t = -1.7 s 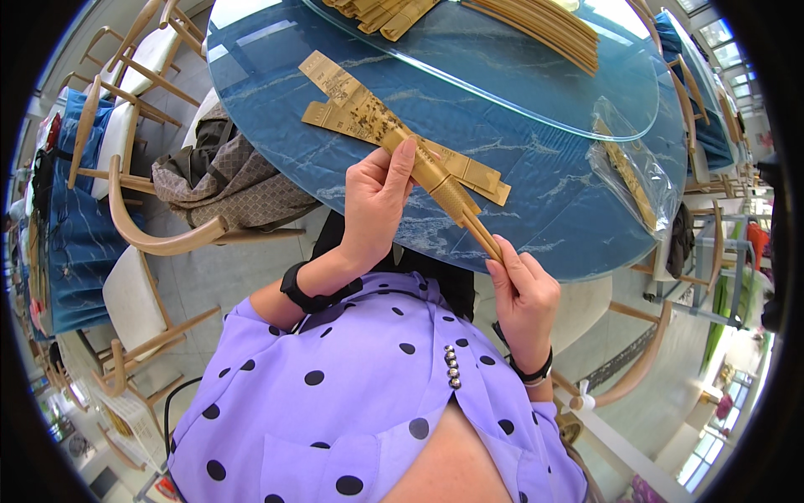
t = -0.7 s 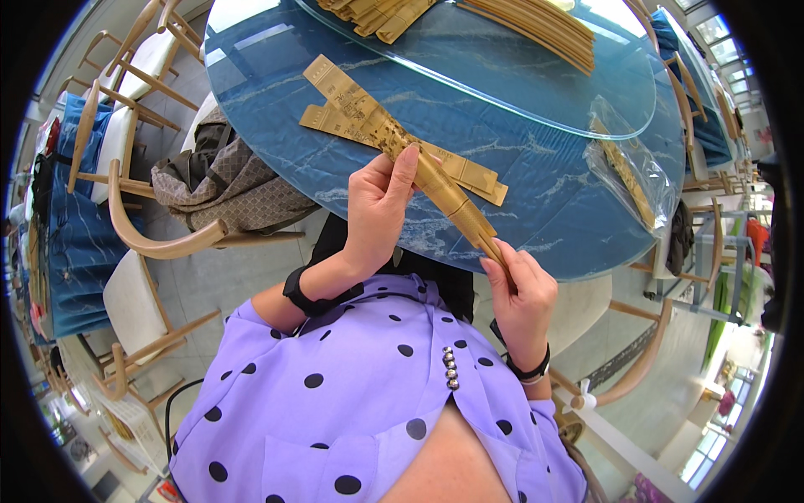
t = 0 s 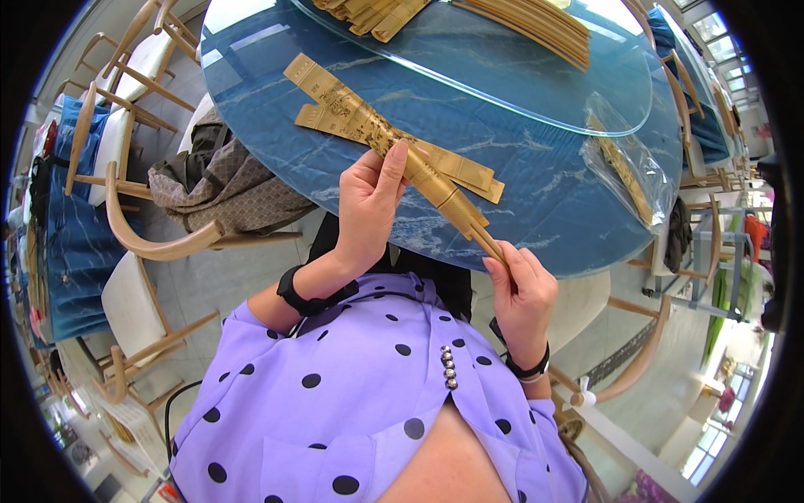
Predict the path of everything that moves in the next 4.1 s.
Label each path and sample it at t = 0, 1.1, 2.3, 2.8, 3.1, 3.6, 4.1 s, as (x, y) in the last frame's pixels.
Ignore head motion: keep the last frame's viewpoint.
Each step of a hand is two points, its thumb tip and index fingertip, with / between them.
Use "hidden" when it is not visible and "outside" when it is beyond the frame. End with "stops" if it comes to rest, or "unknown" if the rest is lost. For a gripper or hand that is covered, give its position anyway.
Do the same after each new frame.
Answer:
gold paper chopstick sleeve: (387, 138) (408, 152) (406, 152) (396, 149) (395, 144) (406, 148) (406, 149)
pair of wooden chopsticks: (485, 240) (502, 258) (500, 255) (469, 260) (476, 256) (481, 261) (457, 262)
left hand: (395, 141)/(426, 153) (399, 145)/(434, 158) (373, 133)/(407, 149) (373, 112)/(402, 135) (362, 107)/(401, 131) (384, 120)/(414, 139) (395, 119)/(404, 131)
right hand: (487, 257)/(497, 241) (488, 258)/(499, 244) (489, 260)/(500, 245) (466, 274)/(477, 263) (467, 271)/(483, 262) (465, 270)/(486, 269) (450, 274)/(473, 264)

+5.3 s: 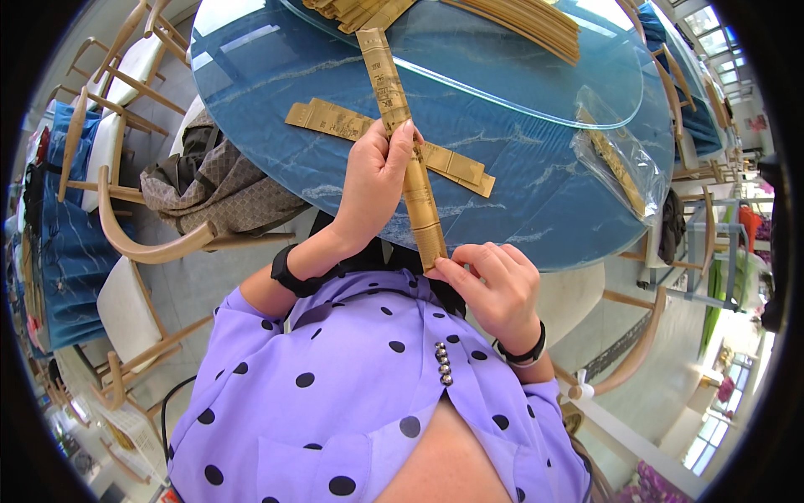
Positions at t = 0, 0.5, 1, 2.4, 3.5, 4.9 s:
gold paper chopstick sleeve: (407, 151) (411, 151) (416, 155) outside hidden hidden
pair of wooden chopsticks: hidden hidden hidden (526, 18) (506, 27) (502, 39)
left hand: (408, 124)/(419, 146) (412, 121)/(424, 143) (417, 129)/(425, 153) outside (354, 185)/(349, 144) (368, 192)/(369, 165)
right hand: (440, 275)/(446, 263) (444, 271)/(451, 256) (442, 270)/(459, 263) (479, 211)/(499, 205) (512, 39)/(526, 36) (511, 51)/(519, 46)

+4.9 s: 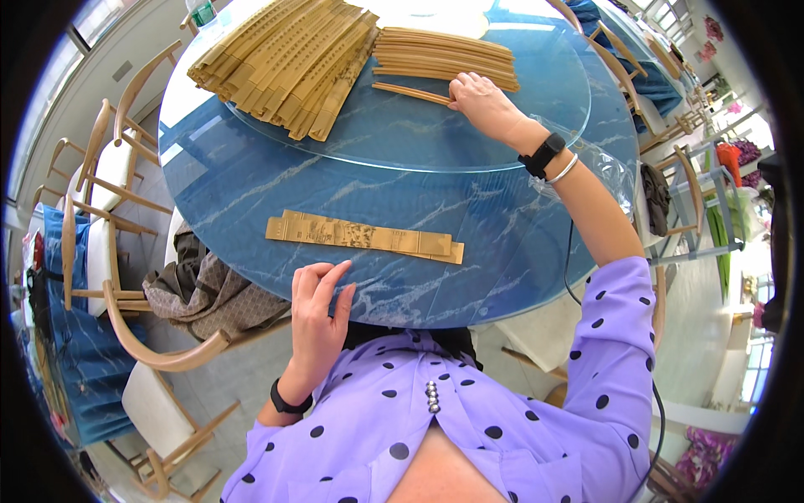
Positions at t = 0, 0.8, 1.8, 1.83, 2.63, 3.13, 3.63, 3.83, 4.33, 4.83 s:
pair of wooden chopsticks: (440, 99) (423, 279) (441, 307) (441, 308) (463, 303) (494, 266) (493, 266) (494, 258) (489, 254) (468, 276)
gold paper chopstick sleeve: (366, 236) (366, 236) (366, 236) (366, 236) (366, 236) (368, 233) (366, 242) (355, 239) (357, 219) (367, 263)
left hand: (352, 288)/(347, 265) (358, 270)/(362, 262) (395, 288)/(394, 285) (395, 289)/(394, 286) (381, 257)/(396, 290) (406, 252)/(410, 219) (403, 247)/(399, 231) (403, 247)/(397, 234) (407, 221)/(406, 215) (432, 302)/(434, 266)
right hand: (452, 104)/(459, 97) (451, 275)/(460, 261) (459, 302)/(464, 314) (458, 303)/(464, 314) (460, 307)/(480, 302) (495, 269)/(503, 279) (486, 270)/(493, 277) (475, 267)/(482, 262) (469, 262)/(474, 257) (447, 288)/(439, 287)

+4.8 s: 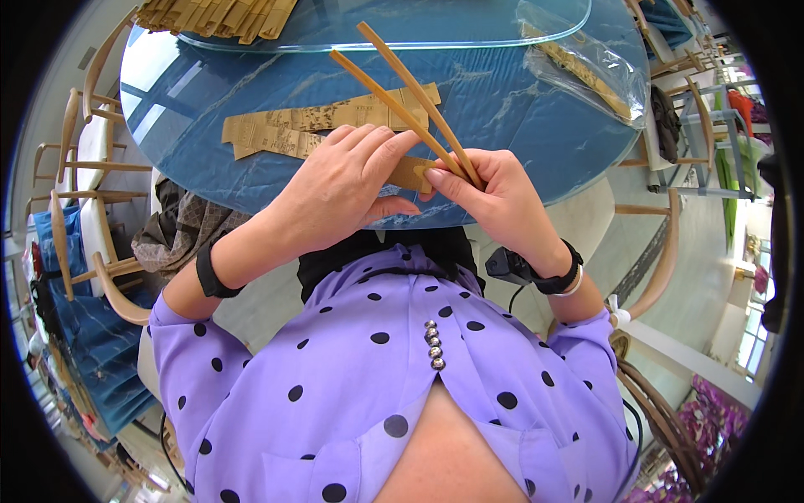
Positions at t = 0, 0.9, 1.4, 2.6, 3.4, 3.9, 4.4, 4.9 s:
pair of wooden chopsticks: (445, 143) (439, 149) (438, 140) (505, 156) (483, 160) (426, 173) (423, 181) (421, 180)
gold paper chopstick sleeve: (329, 153) (324, 167) (321, 186) (296, 145) (310, 109) (272, 110) (280, 123) (292, 126)
left hand: (412, 195)/(410, 149) (416, 205)/(422, 159) (407, 191)/(421, 159) (384, 161)/(382, 128) (341, 154)/(323, 142) (320, 141)/(346, 159) (326, 139)/(364, 136) (339, 142)/(378, 142)
right hand: (429, 175)/(421, 177) (423, 190)/(422, 183) (427, 183)/(431, 176) (514, 165)/(533, 152) (481, 176)/(497, 157) (431, 193)/(447, 168) (424, 201)/(440, 175) (427, 201)/(441, 178)

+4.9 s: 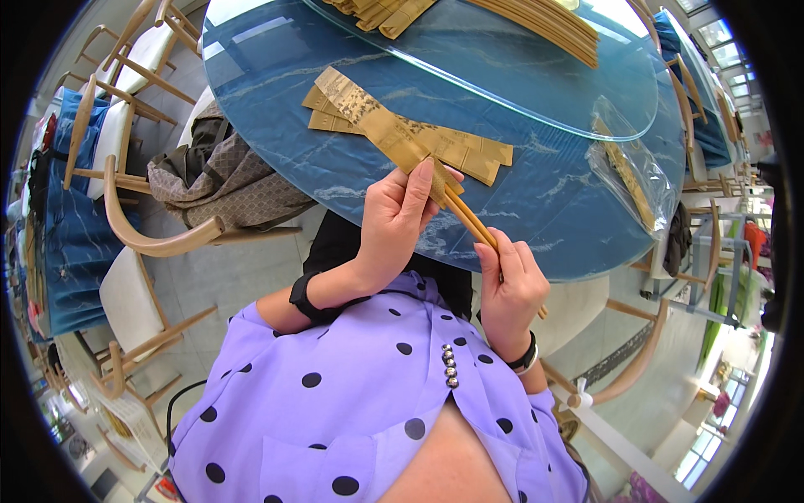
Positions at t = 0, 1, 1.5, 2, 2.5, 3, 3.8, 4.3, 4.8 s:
pair of wooden chopsticks: (475, 224) (452, 211) (457, 219) (466, 230) (470, 239) (483, 250) (493, 266) (498, 275) (484, 249)
gold paper chopstick sleeve: (387, 130) (359, 116) (365, 124) (370, 128) (375, 138) (384, 146) (392, 161) (398, 172) (376, 161)
left hand: (429, 164)/(457, 178) (391, 138)/(426, 157) (386, 136)/(421, 152) (388, 137)/(423, 159) (371, 128)/(409, 149) (375, 131)/(411, 147) (366, 131)/(397, 145) (360, 132)/(401, 154) (317, 112)/(359, 129)
right hand: (474, 244)/(492, 229) (497, 282)/(510, 266) (490, 281)/(503, 265) (491, 281)/(503, 265) (490, 281)/(503, 265) (492, 279)/(505, 262) (492, 280)/(505, 264) (488, 280)/(500, 265) (492, 273)/(504, 261)

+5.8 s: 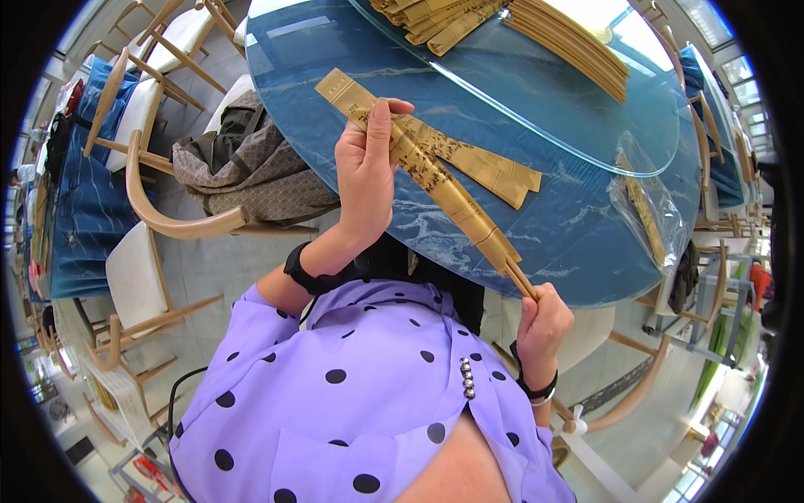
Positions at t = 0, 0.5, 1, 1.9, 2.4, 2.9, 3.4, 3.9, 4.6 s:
gold paper chopstick sleeve: (423, 167) (429, 168) (418, 159) (424, 164) (418, 160) (429, 167) (422, 168) (432, 161) (440, 179)
left hand: (378, 104)/(413, 113) (409, 130)/(437, 158) (364, 97)/(409, 115) (416, 142)/(445, 172) (414, 145)/(447, 171) (323, 92)/(359, 104) (334, 80)/(376, 95) (422, 130)/(449, 161) (432, 147)/(458, 179)

